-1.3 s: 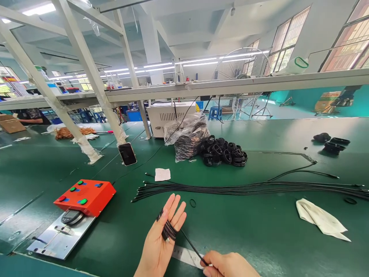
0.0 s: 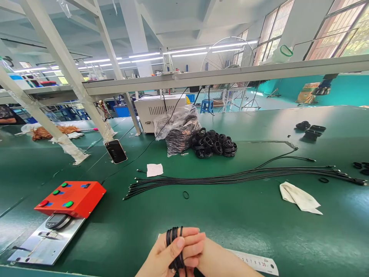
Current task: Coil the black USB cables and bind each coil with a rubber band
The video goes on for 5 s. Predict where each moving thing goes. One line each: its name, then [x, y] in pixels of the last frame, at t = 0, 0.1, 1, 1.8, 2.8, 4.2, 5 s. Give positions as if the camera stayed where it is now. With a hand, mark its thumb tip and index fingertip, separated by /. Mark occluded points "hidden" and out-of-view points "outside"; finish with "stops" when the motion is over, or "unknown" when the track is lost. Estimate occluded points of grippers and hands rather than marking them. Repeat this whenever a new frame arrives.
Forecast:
black USB cable: [175, 246] [176, 248] [177, 247] [183, 243] [181, 235] [182, 235] [171, 228]
left hand: [184, 234]/[194, 231] [186, 241]/[199, 242] [194, 253]/[200, 266] [173, 230]/[187, 212] [175, 227]/[177, 205] unknown
right hand: [179, 254]/[181, 270] [176, 253]/[181, 268] [180, 256]/[182, 252] [180, 231]/[178, 245] [183, 225]/[182, 240] [188, 234]/[185, 228] [185, 215]/[178, 207]

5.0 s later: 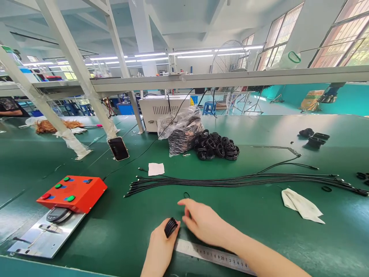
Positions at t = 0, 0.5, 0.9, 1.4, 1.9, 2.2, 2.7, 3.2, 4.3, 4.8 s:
black USB cable: [171, 227] [164, 219] [158, 214] [176, 227] [167, 221] [172, 223] [174, 219] [176, 216] [174, 218] [176, 223]
black rubber band: [187, 195] [175, 214] [177, 221] [178, 220] [179, 218] hidden hidden hidden hidden hidden
left hand: [179, 222]/[180, 227] [177, 211]/[177, 217] [172, 206]/[172, 212] [183, 228]/[184, 222] [184, 218]/[174, 197] [186, 225]/[173, 201] [186, 224]/[175, 205] [188, 222]/[177, 203] [177, 218]/[175, 199] [177, 225]/[183, 214]
right hand: [185, 215]/[178, 206] [176, 218]/[180, 216] [179, 219]/[177, 223] [177, 240]/[179, 220] [180, 206]/[180, 206] [178, 206]/[177, 204] [179, 216]/[181, 217] [185, 223]/[186, 229] [177, 214]/[181, 207] [181, 264]/[166, 204]

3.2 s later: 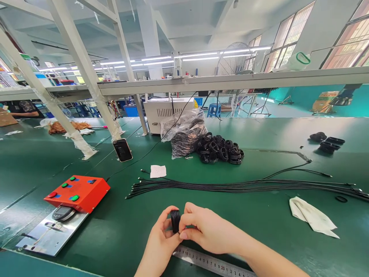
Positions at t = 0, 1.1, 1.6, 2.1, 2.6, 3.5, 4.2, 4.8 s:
black USB cable: [176, 222] [174, 224] [175, 229] [178, 223] [179, 221] [179, 224] [181, 229] [178, 228]
left hand: [188, 229]/[178, 207] [177, 224]/[176, 203] [176, 232]/[183, 220] [172, 223]/[180, 217] [175, 221]/[171, 203] [183, 234]/[176, 204] [183, 235]/[180, 207] [187, 238]/[177, 208]
right hand: [185, 230]/[186, 236] [177, 219]/[182, 213] [178, 274]/[166, 208] [176, 254]/[168, 198] [182, 210]/[185, 207] [180, 228]/[190, 221] [184, 229]/[191, 226] [180, 203]/[185, 226]

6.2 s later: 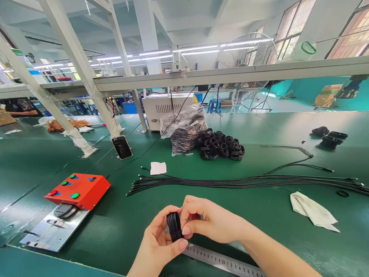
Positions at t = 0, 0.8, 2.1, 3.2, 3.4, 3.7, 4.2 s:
black USB cable: [175, 227] [178, 225] [182, 221] [179, 221] [178, 220] [175, 222] [174, 229]
left hand: [186, 239]/[176, 208] [190, 235]/[176, 201] [180, 223]/[173, 218] [189, 232]/[175, 201] [188, 230]/[176, 202] [185, 231]/[175, 202] [182, 245]/[174, 209]
right hand: [184, 229]/[187, 230] [182, 210]/[186, 218] [181, 214]/[175, 208] [177, 218]/[187, 221] [177, 211]/[185, 221] [181, 229]/[184, 226] [186, 214]/[188, 217]

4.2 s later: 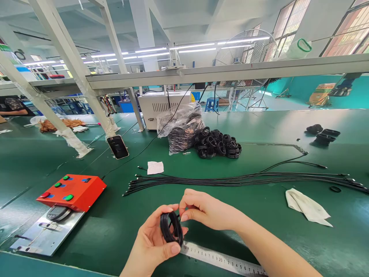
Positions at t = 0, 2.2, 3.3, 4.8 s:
black USB cable: [171, 229] [184, 202] [220, 139] hidden
left hand: [179, 245]/[171, 210] [182, 213]/[179, 185] [169, 189]/[175, 182] [151, 180]/[150, 173]
right hand: [184, 214]/[185, 216] [182, 189]/[187, 201] [217, 137]/[226, 133] [180, 181]/[179, 166]

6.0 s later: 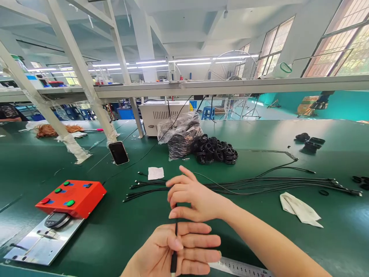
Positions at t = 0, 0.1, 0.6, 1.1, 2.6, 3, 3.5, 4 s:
black USB cable: [199, 175] [202, 177] [158, 223] [232, 211] [180, 197] [170, 238] [239, 226] [248, 203]
white cloth: [300, 209] [300, 209] [300, 209] [300, 209] [334, 231] [321, 224] stops
left hand: [184, 250]/[208, 226] [186, 245]/[209, 232] [171, 229]/[181, 208] [153, 206]/[159, 189] [176, 227]/[184, 207] [185, 250]/[196, 233] [158, 216]/[166, 200] [170, 221]/[178, 214]
right hand: [172, 212]/[173, 209] [169, 215]/[181, 213] [164, 206]/[172, 213] [172, 237]/[176, 244] [277, 195]/[274, 198] [170, 225]/[172, 225] [171, 241]/[173, 252] [179, 246]/[184, 246]

